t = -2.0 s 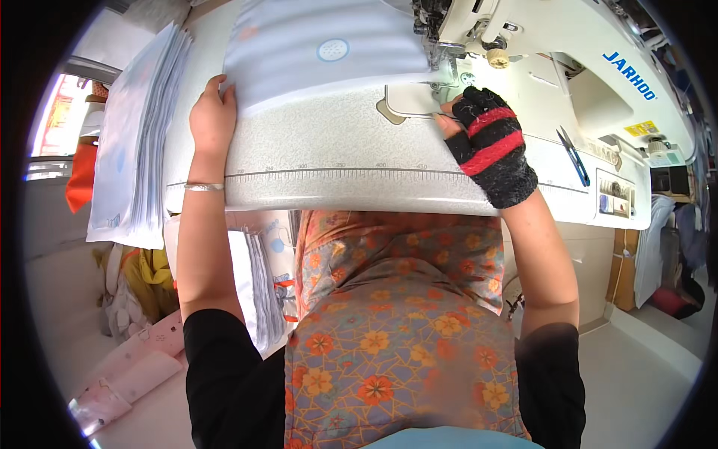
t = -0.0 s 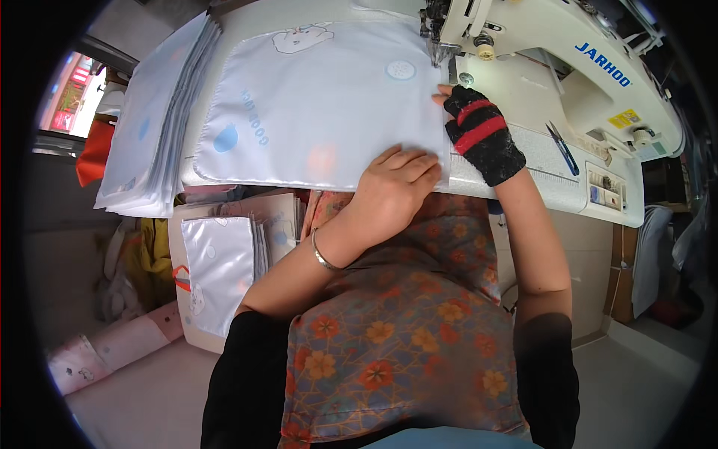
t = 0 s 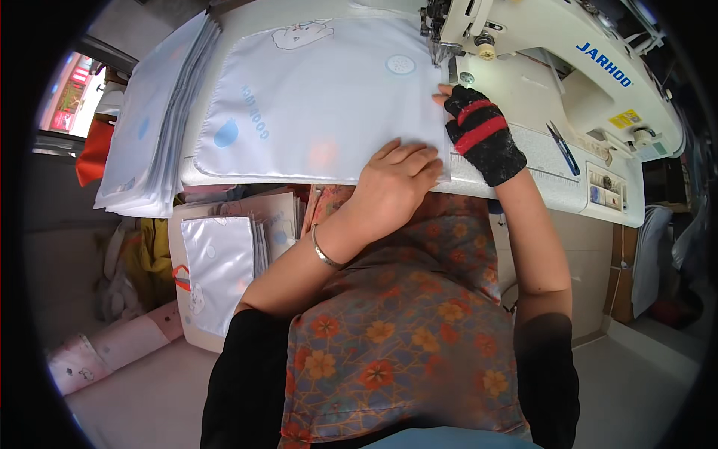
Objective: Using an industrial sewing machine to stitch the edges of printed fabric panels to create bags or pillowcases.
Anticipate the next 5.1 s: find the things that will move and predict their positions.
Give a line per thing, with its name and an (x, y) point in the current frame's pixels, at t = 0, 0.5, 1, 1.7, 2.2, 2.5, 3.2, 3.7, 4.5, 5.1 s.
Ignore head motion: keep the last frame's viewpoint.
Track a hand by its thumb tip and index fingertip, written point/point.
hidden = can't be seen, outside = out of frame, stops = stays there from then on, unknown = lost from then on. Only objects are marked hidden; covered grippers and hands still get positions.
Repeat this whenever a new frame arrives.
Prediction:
pale blue printed fabric panel: (325, 102) (337, 41) (321, 15) (267, 89) (214, 263) (215, 276) (202, 248) stops
pale blue printed fabric panel: (151, 114) (151, 114) (151, 114) (151, 114) (151, 114) (151, 114) (135, 137) (319, 150) (336, 157) (332, 152)
left hand: (427, 182)/(436, 166) (409, 102)/(426, 92) (407, 78)/(420, 58) (309, 145)/(315, 128) (253, 289)/(250, 275) (254, 286)/(248, 277) (150, 139)/(152, 134) (374, 234)/(387, 222) (394, 61)/(384, 54) (390, 56)/(383, 53)
right hand: (456, 117)/(436, 101) (454, 115)/(436, 99) (456, 112)/(439, 93) (458, 110)/(444, 96) (472, 98)/(457, 85) (476, 96)/(462, 84) (466, 105)/(453, 95) (419, 165)/(409, 145) (411, 182)/(405, 155) (406, 153)/(408, 126)

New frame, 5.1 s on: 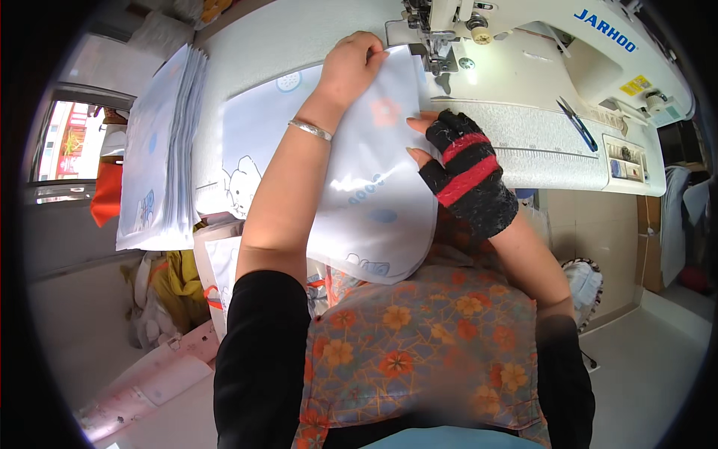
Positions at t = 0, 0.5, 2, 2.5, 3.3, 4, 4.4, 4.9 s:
pale blue printed fabric panel: (342, 159) (344, 161) (347, 169) (336, 149) (345, 117) (339, 87) (330, 52) (317, 66)
left hand: (383, 53)/(375, 50) (392, 54)/(384, 53) (436, 103)/(435, 73) (429, 149)/(431, 116) (396, 201)/(413, 170) (278, 186)/(293, 154) (277, 133)/(292, 113) (308, 153)/(312, 138)
right hand: (416, 153)/(414, 125) (423, 154)/(421, 146) (435, 213)/(426, 185) (418, 231)/(410, 214) (456, 196)/(451, 188) (440, 162)/(435, 138) (428, 123)/(430, 94) (426, 113)/(423, 76)

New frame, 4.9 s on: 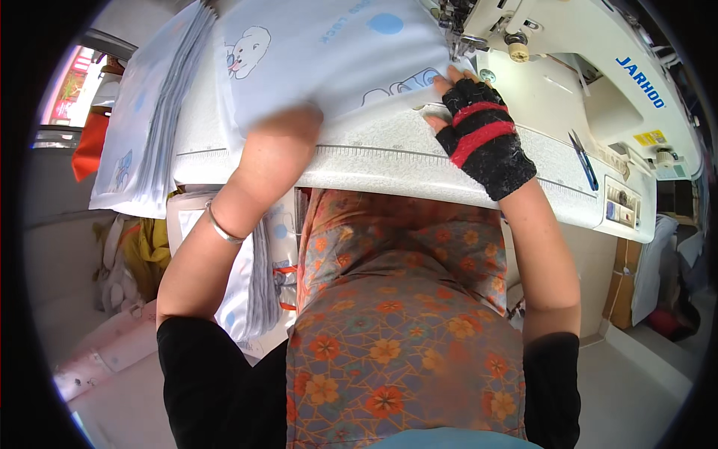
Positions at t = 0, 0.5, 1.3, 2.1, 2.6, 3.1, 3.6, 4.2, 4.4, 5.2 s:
pale blue printed fabric panel: (331, 45) (318, 119) (331, 103) (340, 44) (331, 52) (335, 120) (346, 124) (352, 77) (352, 44) (350, 15)
left hand: (302, 135)/(309, 120) (412, 217)/(415, 209) (381, 237)/(394, 175) (259, 120)/(282, 94) (279, 136)/(291, 116) (382, 238)/(388, 227) (242, 203)/(223, 180) (229, 164)/(216, 141) (235, 123)/(227, 102) (249, 70)/(244, 55)
right hand: (434, 117)/(440, 78) (478, 128)/(450, 106) (474, 184)/(453, 159) (441, 137)/(448, 103) (435, 127)/(439, 85) (450, 126)/(445, 100) (455, 124)/(455, 105) (456, 130)/(456, 112) (456, 130)/(456, 108) (450, 125)/(452, 96)

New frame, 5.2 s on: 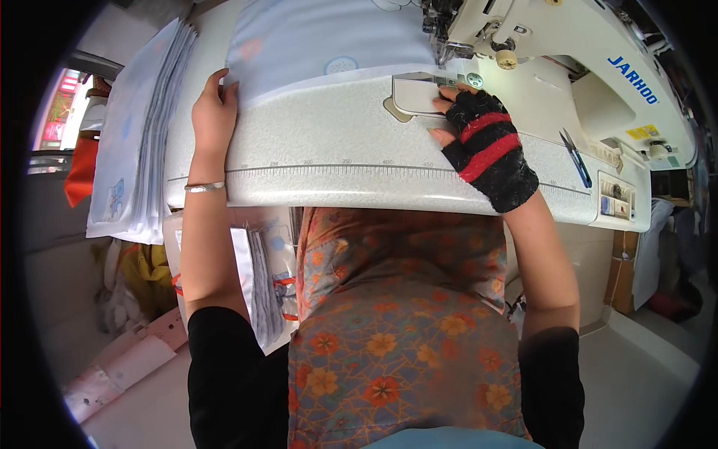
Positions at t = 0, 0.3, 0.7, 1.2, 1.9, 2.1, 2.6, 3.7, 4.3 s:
pale blue printed fabric panel: (331, 25) (328, 38) (293, 139) (318, 177) (311, 145) (308, 108) (319, 37) (269, 24) (276, 207)
left hand: (233, 88)/(227, 73) (224, 140)/(237, 118) (304, 257)/(312, 243) (406, 282)/(422, 263) (418, 238)/(432, 218) (427, 199)/(438, 173) (410, 104)/(430, 91) (279, 66)/(277, 51) (306, 263)/(319, 237)
right hand: (440, 133)/(440, 103) (438, 129)/(439, 102) (419, 135)/(415, 101) (453, 116)/(432, 94) (464, 119)/(438, 96) (463, 119)/(441, 102) (457, 119)/(440, 101) (465, 106)/(451, 103) (479, 102)/(460, 93)

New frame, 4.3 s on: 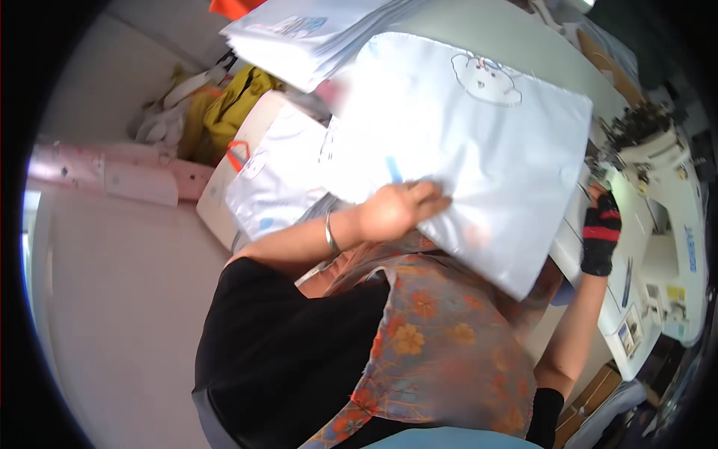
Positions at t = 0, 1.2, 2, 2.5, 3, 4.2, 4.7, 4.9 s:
pale blue printed fabric panel: (454, 152) (394, 129) stops
pale blue printed fabric panel: (309, 20) outside outside (503, 162) (506, 156) (490, 152) (499, 155) (502, 159)
left hand: (413, 211)/(443, 200) (370, 20)/outside (382, 16)/(397, 11) (534, 179)/(533, 175) (564, 119)/(563, 106) (568, 112)/(564, 102) (567, 110)/(558, 109) (569, 122)/(562, 113)
right hand: (595, 202)/(589, 187) (582, 223)/(579, 211) (577, 220)/(576, 210) (533, 214)/(541, 194) (531, 215)/(543, 194) (553, 189)/(558, 171) (538, 195)/(538, 181) (541, 209)/(540, 195)

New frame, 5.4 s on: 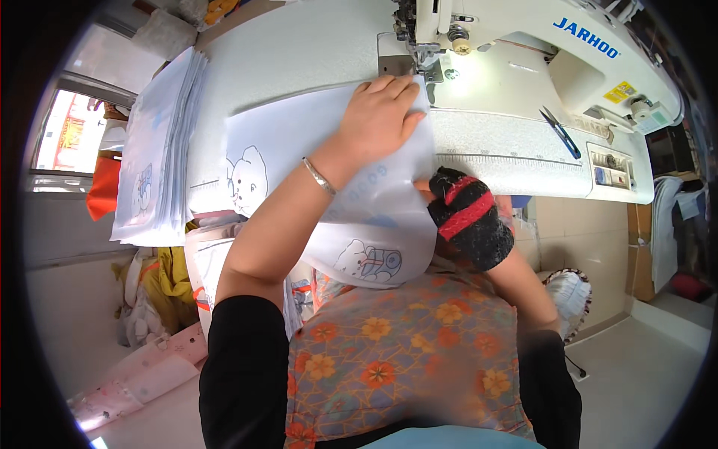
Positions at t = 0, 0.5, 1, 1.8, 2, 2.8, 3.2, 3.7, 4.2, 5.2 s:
pale blue printed fabric panel: (342, 180) (342, 167) (351, 168) (332, 153) (331, 134) (340, 133) (336, 112) (323, 72) (312, 60) (324, 143)
left hand: (415, 115)/(412, 88) (420, 96)/(416, 74) (272, 103)/(266, 94) (421, 148)/(426, 127) (414, 119)/(420, 102) (379, 215)/(400, 190) (302, 220)/(308, 185) (276, 148)/(290, 127) (289, 132)/(296, 120) (428, 225)/(422, 193)
right hand: (431, 199)/(422, 188) (448, 196)/(442, 187) (423, 213)/(420, 189) (407, 227)/(406, 220) (409, 214)/(407, 203) (460, 185)/(444, 167) (445, 191)/(424, 169) (424, 148)/(418, 121) (410, 126)/(410, 88) (461, 202)/(457, 194)

